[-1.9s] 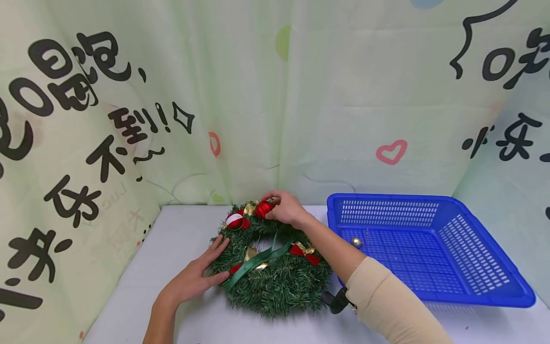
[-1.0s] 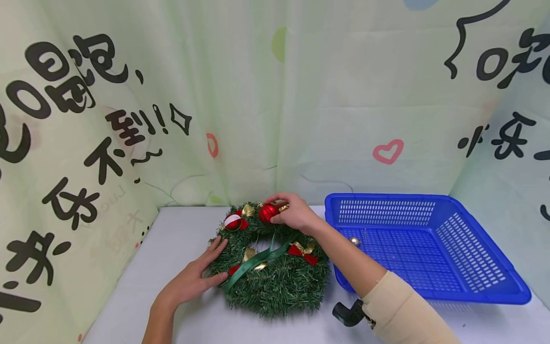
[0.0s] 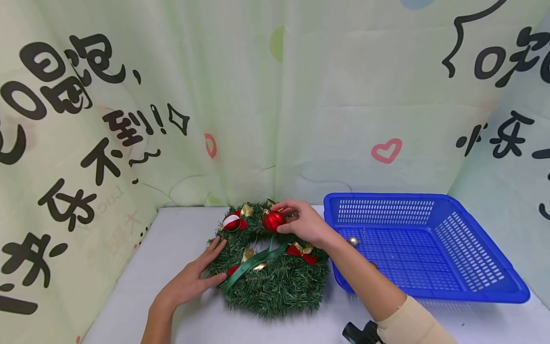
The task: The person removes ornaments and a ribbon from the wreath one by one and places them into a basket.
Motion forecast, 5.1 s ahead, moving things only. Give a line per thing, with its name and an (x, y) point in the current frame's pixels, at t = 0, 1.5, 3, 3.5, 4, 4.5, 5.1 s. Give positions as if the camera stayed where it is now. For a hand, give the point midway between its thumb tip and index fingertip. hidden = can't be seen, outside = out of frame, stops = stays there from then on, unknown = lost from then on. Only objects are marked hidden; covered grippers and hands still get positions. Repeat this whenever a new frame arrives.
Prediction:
shiny red ball ornament: (274, 222) (293, 239) (321, 238) (336, 236) (347, 236) (354, 239) (357, 244)
right hand: (282, 219) (300, 235) (329, 234) (344, 232) (355, 232) (361, 233) (361, 240)

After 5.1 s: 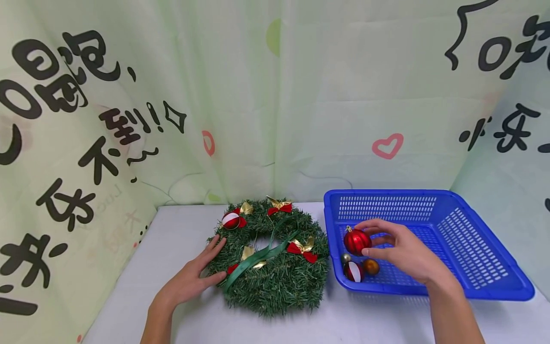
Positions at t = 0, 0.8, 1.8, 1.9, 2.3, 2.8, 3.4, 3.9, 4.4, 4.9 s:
right hand: (362, 238) (365, 242) (365, 243) (365, 243) (365, 244) (365, 244) (366, 242) (366, 239) (367, 230) (364, 220)

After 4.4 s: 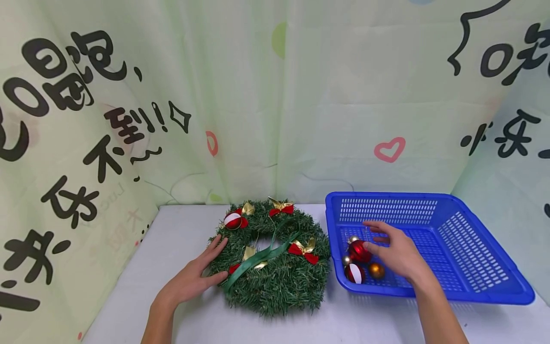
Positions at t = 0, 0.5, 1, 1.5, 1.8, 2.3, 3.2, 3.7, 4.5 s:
right hand: (368, 232) (365, 222) (355, 216) (340, 211) (327, 209) (302, 206) (269, 205) (256, 203) (245, 207)

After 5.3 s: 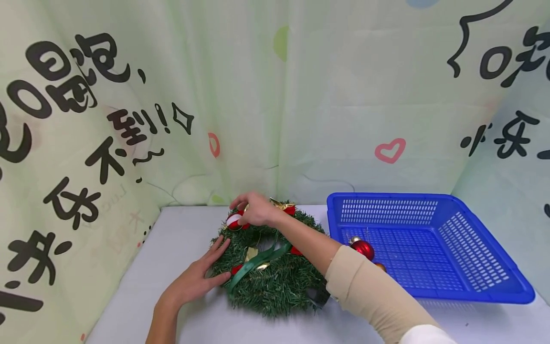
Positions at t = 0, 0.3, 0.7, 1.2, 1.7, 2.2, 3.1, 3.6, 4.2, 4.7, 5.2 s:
red and white striped ball ornament: (235, 222) (234, 222) (234, 222) (234, 222) (234, 222) (236, 220) (249, 216) (260, 213) (272, 218) (286, 223) (306, 229)
right hand: (243, 216) (243, 219) (242, 219) (241, 220) (242, 220) (243, 219) (255, 213) (266, 211) (278, 215) (293, 221) (313, 227)

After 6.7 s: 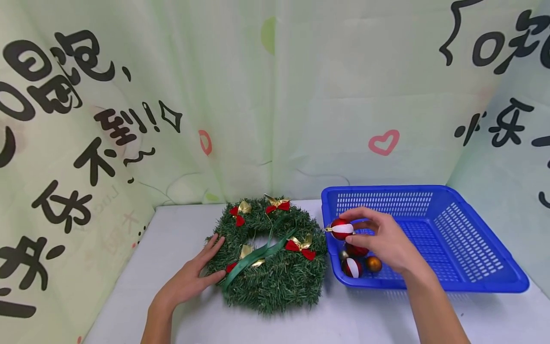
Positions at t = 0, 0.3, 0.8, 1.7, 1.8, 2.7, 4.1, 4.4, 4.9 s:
red and white striped ball ornament: (342, 229) (344, 232) (347, 234) (353, 240) (353, 240) (353, 244) (352, 250) stops
right hand: (348, 226) (348, 228) (351, 230) (358, 239) (357, 240) (357, 243) (357, 243) (357, 242) (357, 233)

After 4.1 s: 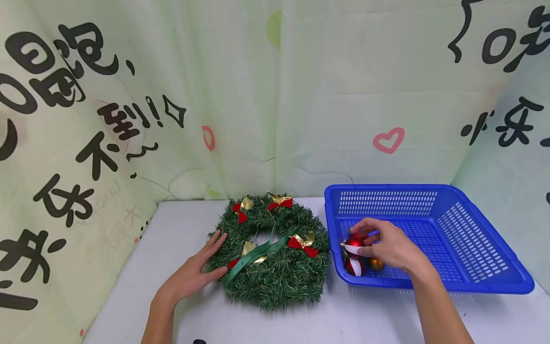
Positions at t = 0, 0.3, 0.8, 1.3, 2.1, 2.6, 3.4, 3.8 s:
right hand: (360, 241) (360, 240) (360, 231) (358, 219) (334, 217) (314, 213) (298, 207) (297, 209)

